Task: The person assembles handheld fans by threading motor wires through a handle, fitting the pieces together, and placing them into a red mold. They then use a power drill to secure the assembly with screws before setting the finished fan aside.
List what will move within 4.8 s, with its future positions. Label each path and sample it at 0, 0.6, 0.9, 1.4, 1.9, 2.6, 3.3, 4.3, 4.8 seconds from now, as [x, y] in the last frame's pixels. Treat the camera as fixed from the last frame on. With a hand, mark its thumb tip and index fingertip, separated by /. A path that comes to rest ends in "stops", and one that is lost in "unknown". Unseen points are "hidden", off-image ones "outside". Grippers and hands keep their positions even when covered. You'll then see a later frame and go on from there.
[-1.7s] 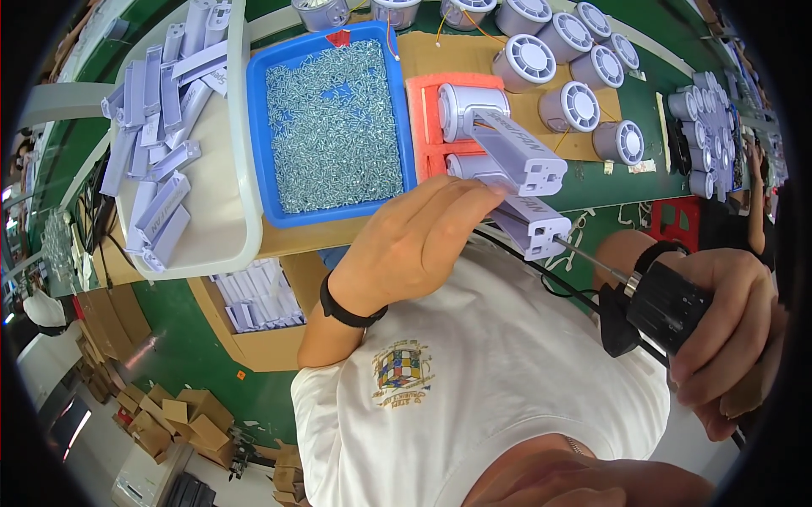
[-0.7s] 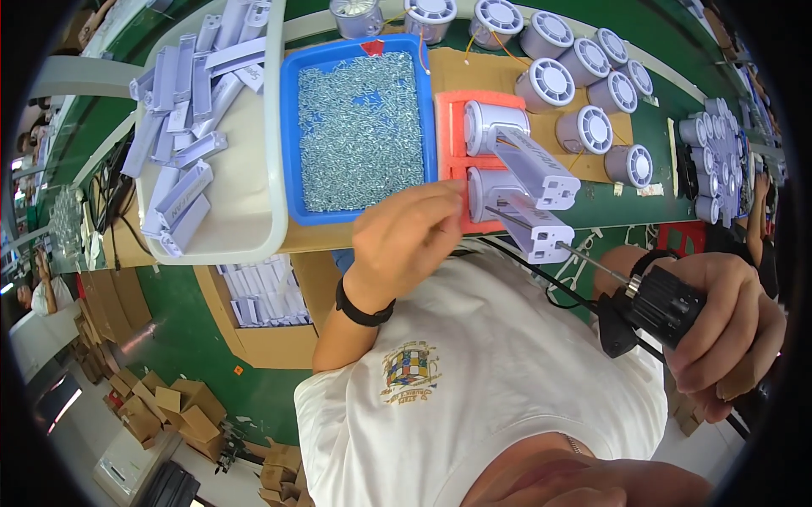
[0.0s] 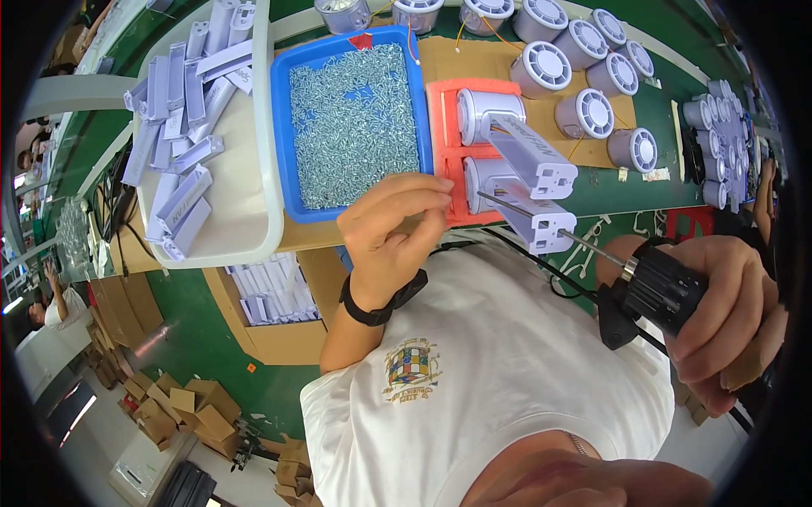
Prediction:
black electric screwdriver: [681, 299] [671, 291] [669, 291] [659, 294] [673, 317] [660, 300] [649, 270] [696, 310] [697, 306]
left hand: [433, 201]/[437, 197] [457, 200]/[460, 193] [457, 203]/[464, 187] [460, 203]/[477, 191] [469, 210]/[480, 178] [468, 207]/[470, 178] [473, 214]/[470, 178] [385, 172]/[383, 170] [404, 179]/[397, 174]
right hand: [709, 420]/[718, 372] [707, 402]/[712, 360] [706, 407]/[711, 369] [702, 414]/[708, 371] [695, 432]/[705, 387] [653, 468]/[684, 422] [660, 431]/[687, 402] unknown

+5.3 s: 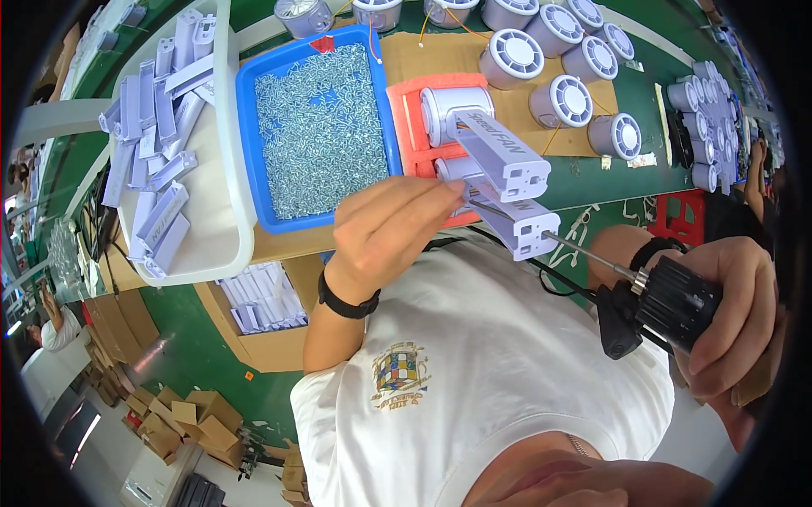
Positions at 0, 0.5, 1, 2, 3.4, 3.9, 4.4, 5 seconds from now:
black electric screwdriver: [691, 312] [679, 304] [665, 313] [617, 314] [681, 311] [684, 306] [689, 293] [689, 299]
left hand: [444, 203]/[448, 186] [451, 222]/[457, 198] [457, 226]/[455, 199] [438, 231]/[427, 213] [355, 198]/[349, 198] [419, 207]/[415, 192] [436, 213]/[434, 192] [448, 226]/[449, 205]
right hand: [734, 394]/[730, 389] [718, 444]/[726, 400] [692, 469]/[713, 420] [603, 440]/[647, 412] [709, 424]/[716, 407] [727, 431]/[729, 398] unknown

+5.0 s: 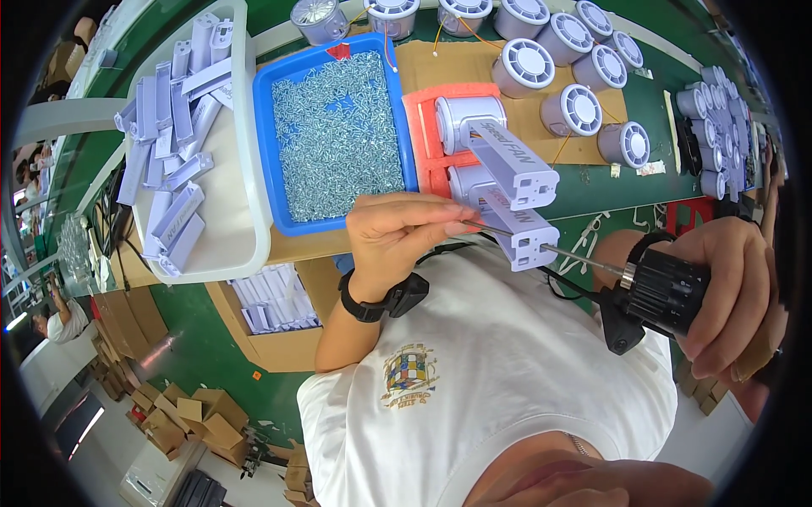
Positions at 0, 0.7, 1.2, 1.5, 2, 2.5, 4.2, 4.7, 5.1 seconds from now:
black electric screwdriver: [684, 299] [643, 318] [631, 335] [617, 334] [681, 380] [720, 385] [696, 276] [671, 291] [640, 293]
left hand: [457, 228]/[458, 208] [462, 227]/[453, 195] [457, 227]/[449, 195] [455, 228]/[449, 198] [469, 234]/[462, 203] [370, 189]/[362, 179] [457, 162]/[474, 127] [444, 160]/[456, 131] [438, 159]/[447, 130]

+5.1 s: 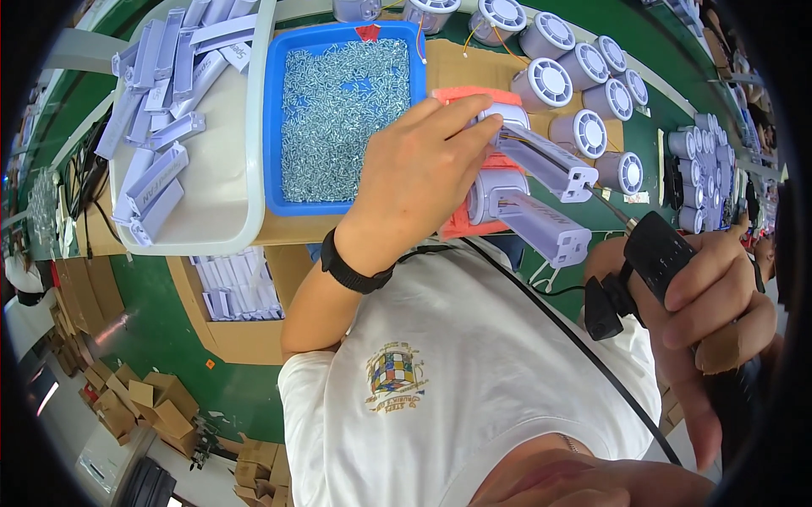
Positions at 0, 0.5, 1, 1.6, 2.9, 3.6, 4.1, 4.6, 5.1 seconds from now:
black electric screwdriver: [679, 283] [672, 279] [667, 273] [666, 271] [730, 375] [733, 357] hidden hidden hidden
left hand: [476, 150]/[493, 123] [473, 150]/[490, 124] [466, 149]/[482, 128] [465, 151]/[477, 130] [495, 176]/[511, 148] [506, 183]/[509, 151] [409, 150]/[397, 144] unknown
right hand: [660, 470]/[732, 398] [663, 455]/[718, 390] [664, 456]/[675, 366] [664, 456]/[675, 363] unknown

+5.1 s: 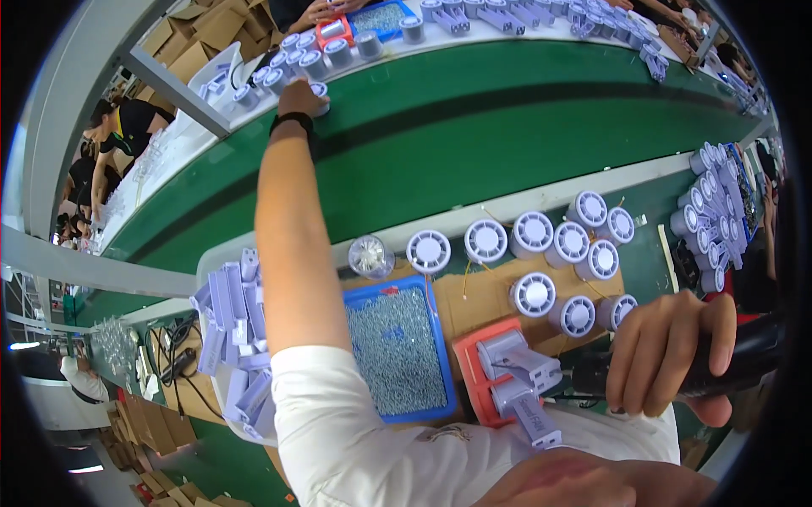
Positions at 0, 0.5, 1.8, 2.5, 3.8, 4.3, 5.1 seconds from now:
black electric screwdriver: [666, 364] [660, 434] [605, 447] [616, 400] [649, 375] [609, 423] [594, 418]
lavender cylindrical fan head: [316, 98] [470, 271] [473, 302] stops
left hand: [329, 100]/[307, 83] [476, 338]/[492, 281] [455, 421]/[453, 415] [483, 394]/[476, 395] [481, 401]/[473, 403] [491, 396]/[481, 389] [495, 387]/[489, 370]
right hand: [705, 421]/[712, 361] [687, 461]/[689, 411] [683, 480]/[658, 493] [703, 445]/[675, 457] [665, 394]/[685, 397] [672, 474]/[658, 470] [630, 483]/[628, 472]

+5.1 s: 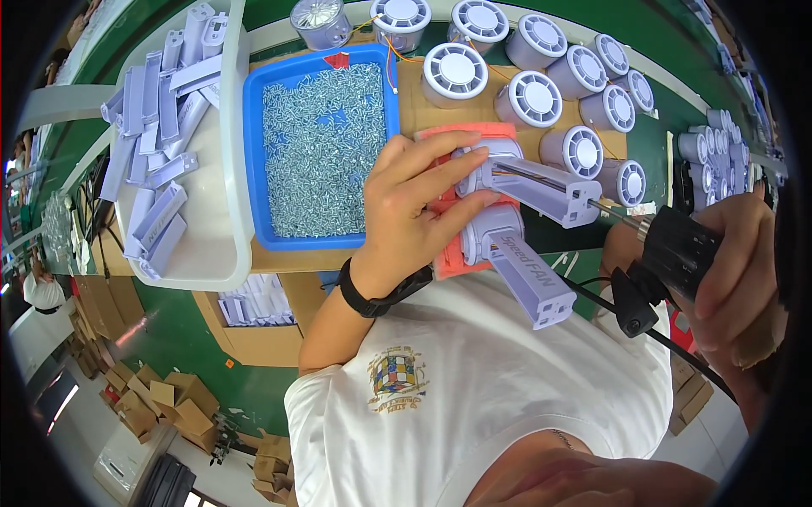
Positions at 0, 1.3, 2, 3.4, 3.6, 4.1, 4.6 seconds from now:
black electric screwdriver: [703, 264] [726, 278] [727, 282] [727, 275] [726, 275] [717, 286] [713, 281]
left hand: [481, 197]/[480, 157] [375, 220]/[363, 218] [487, 206]/[480, 192] [483, 200]/[490, 181] [482, 199]/[491, 181] [480, 223]/[518, 179] [467, 213]/[478, 174]

